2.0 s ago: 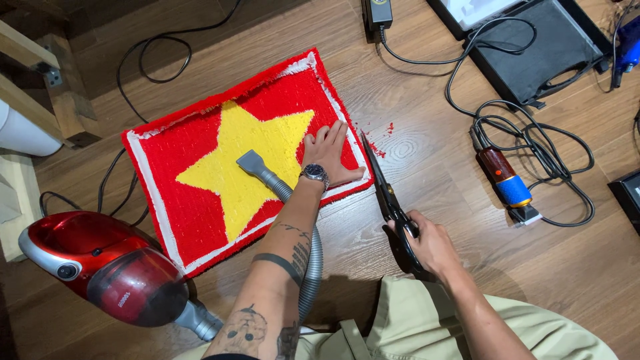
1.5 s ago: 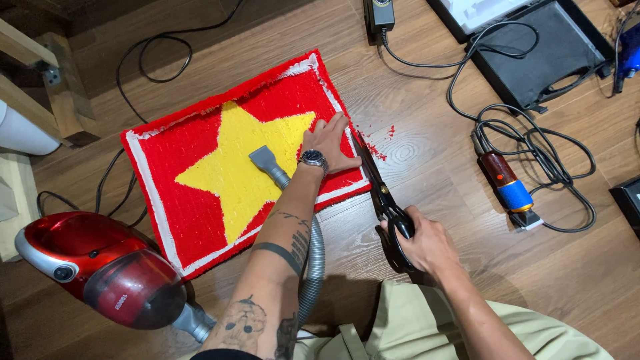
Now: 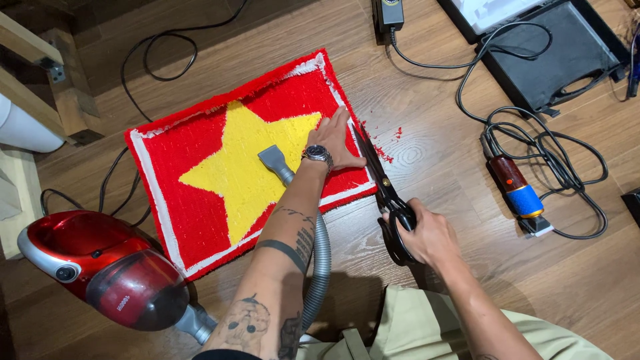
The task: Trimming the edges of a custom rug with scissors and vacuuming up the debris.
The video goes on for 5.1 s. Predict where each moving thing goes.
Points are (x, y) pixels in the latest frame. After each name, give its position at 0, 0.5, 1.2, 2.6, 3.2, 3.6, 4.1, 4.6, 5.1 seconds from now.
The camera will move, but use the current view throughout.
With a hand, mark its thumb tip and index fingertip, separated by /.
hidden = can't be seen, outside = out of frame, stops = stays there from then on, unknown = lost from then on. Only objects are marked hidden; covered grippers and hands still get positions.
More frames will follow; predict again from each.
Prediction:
large black scissors: (385, 189) (381, 178) (387, 175) (386, 176) (386, 186) (385, 187) (386, 185) (384, 181) (381, 176)
left hand: (361, 167)/(345, 109) (361, 165)/(342, 106) (364, 168)/(342, 105) (366, 170)/(339, 104) (362, 172)/(345, 116) (360, 170)/(345, 115) (354, 158)/(347, 114) (353, 158)/(343, 104) (357, 142)/(343, 110)
right hand: (387, 216)/(408, 211) (384, 204)/(405, 196) (386, 200)/(407, 197) (384, 197)/(394, 203) (388, 206)/(389, 226) (384, 208)/(383, 221) (388, 204)/(388, 223) (386, 203)/(386, 216) (378, 194)/(385, 208)

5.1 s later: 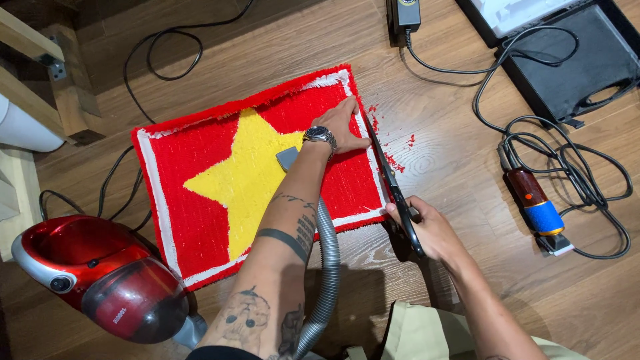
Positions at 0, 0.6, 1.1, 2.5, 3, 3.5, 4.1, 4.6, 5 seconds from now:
large black scissors: (393, 185) (394, 180) (391, 177) (395, 173) (392, 175) (394, 178) (392, 170) (386, 163) (387, 161)
left hand: (368, 147)/(355, 113) (367, 149)/(351, 96) (365, 150)/(351, 95) (367, 153)/(352, 97) (367, 154)/(352, 97) (367, 154)/(351, 95) (367, 153)/(348, 88) stops
right hand: (390, 204)/(395, 218) (392, 206)/(408, 211) (400, 210)/(418, 197) (403, 207)/(416, 197) (391, 204)/(410, 200) (393, 199)/(398, 210) (392, 199)/(412, 196) (391, 194)/(408, 185) (393, 191)/(407, 184)

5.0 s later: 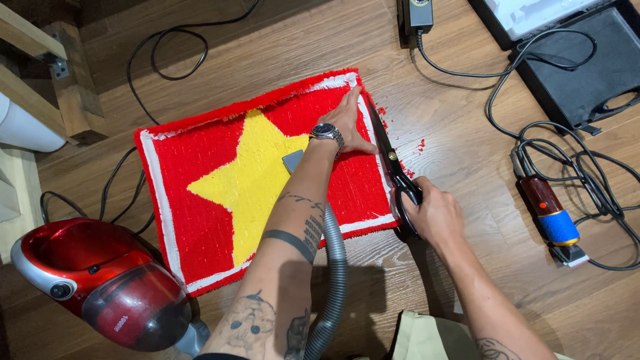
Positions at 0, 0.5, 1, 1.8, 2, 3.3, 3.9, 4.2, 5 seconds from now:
large black scissors: (394, 163) (393, 164) (392, 162) (397, 161) (393, 158) (395, 146) (406, 153) (402, 153) (397, 154)
left hand: (374, 156)/(354, 83) (373, 155)/(353, 83) (373, 156)/(354, 83) (375, 150)/(347, 86) (367, 131)/(347, 85) stops
right hand: (400, 194)/(414, 186) (392, 194)/(414, 188) (398, 192)/(413, 185) (395, 189)/(416, 186) (396, 188)/(417, 180) (409, 179)/(424, 167) (408, 174)/(407, 191) (404, 172)/(403, 192) (396, 170)/(401, 190)

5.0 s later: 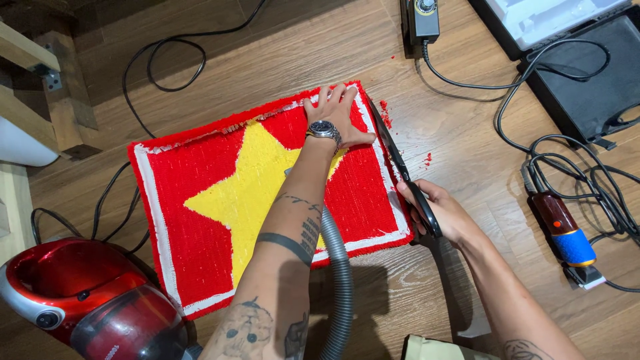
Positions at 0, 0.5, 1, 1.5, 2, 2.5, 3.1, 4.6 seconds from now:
large black scissors: (402, 167) (400, 165) (396, 164) (396, 161) (395, 161) (392, 145) (409, 139) (425, 143)
right hand: (401, 184)/(406, 205) (398, 182)/(402, 198) (392, 180)/(402, 196) (392, 182)/(407, 189) (392, 181)/(409, 185) (394, 175)/(415, 169) (411, 159)/(421, 172) (429, 171)/(435, 189)

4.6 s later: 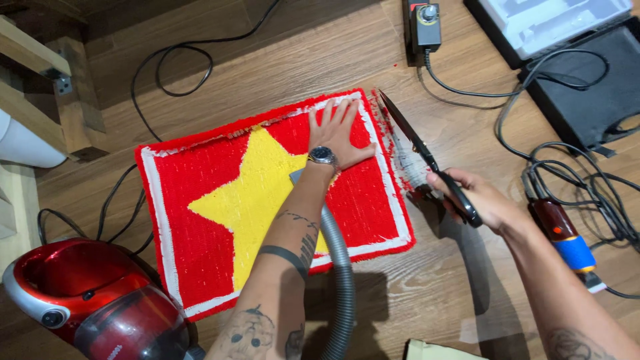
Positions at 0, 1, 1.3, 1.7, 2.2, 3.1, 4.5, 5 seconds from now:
red rug with yellow star: (273, 198) (282, 181) stops
large black scissors: (425, 152) (463, 203) (470, 208) stops
red handheld vacuum cleaner with grey hose: (98, 302) (119, 303) (118, 313) (111, 357) (231, 317) (277, 253) (288, 245) (286, 227)
left hand: (376, 151)/(355, 98) (134, 261)/(111, 240) (136, 261)/(96, 248) (117, 285)/(91, 277) (227, 273)/(189, 249) (259, 215)/(229, 216) (269, 209)/(242, 210) (279, 219)/(241, 198)
right hand: (429, 178)/(436, 196) (438, 221)/(458, 207) (349, 215)/(364, 206) (440, 173)/(430, 185) (482, 202)/(493, 224) (439, 119)/(437, 127) (445, 91)/(438, 104) (410, 62)/(412, 67)

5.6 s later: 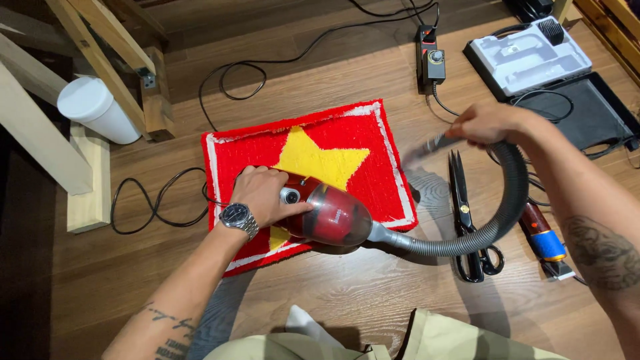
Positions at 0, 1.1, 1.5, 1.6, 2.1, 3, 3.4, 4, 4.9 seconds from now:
red rug with yellow star: (309, 175) (309, 175) (309, 175) (309, 175) (309, 175) (309, 175) (309, 175) (307, 191) (318, 166)
red handheld vacuum cleaner with grey hose: (314, 210) (308, 227) (306, 237) (300, 241) outside outside (112, 336) (67, 334) (67, 334)
left hand: (310, 209)/(283, 188) (307, 216)/(278, 192) (301, 213)/(272, 195) (292, 215)/(266, 198) (169, 288)/(153, 281) (99, 308)/(79, 308) (110, 300)/(94, 274) (218, 240)/(204, 209) (201, 122)/(211, 127)
right hand: (446, 128)/(453, 138) (462, 205)/(464, 214) (476, 228)/(469, 231) (470, 235)/(468, 236) (384, 281)/(379, 258) (453, 247)/(453, 247) (430, 249)/(468, 223) (403, 223)/(394, 206) (416, 104)/(417, 92)

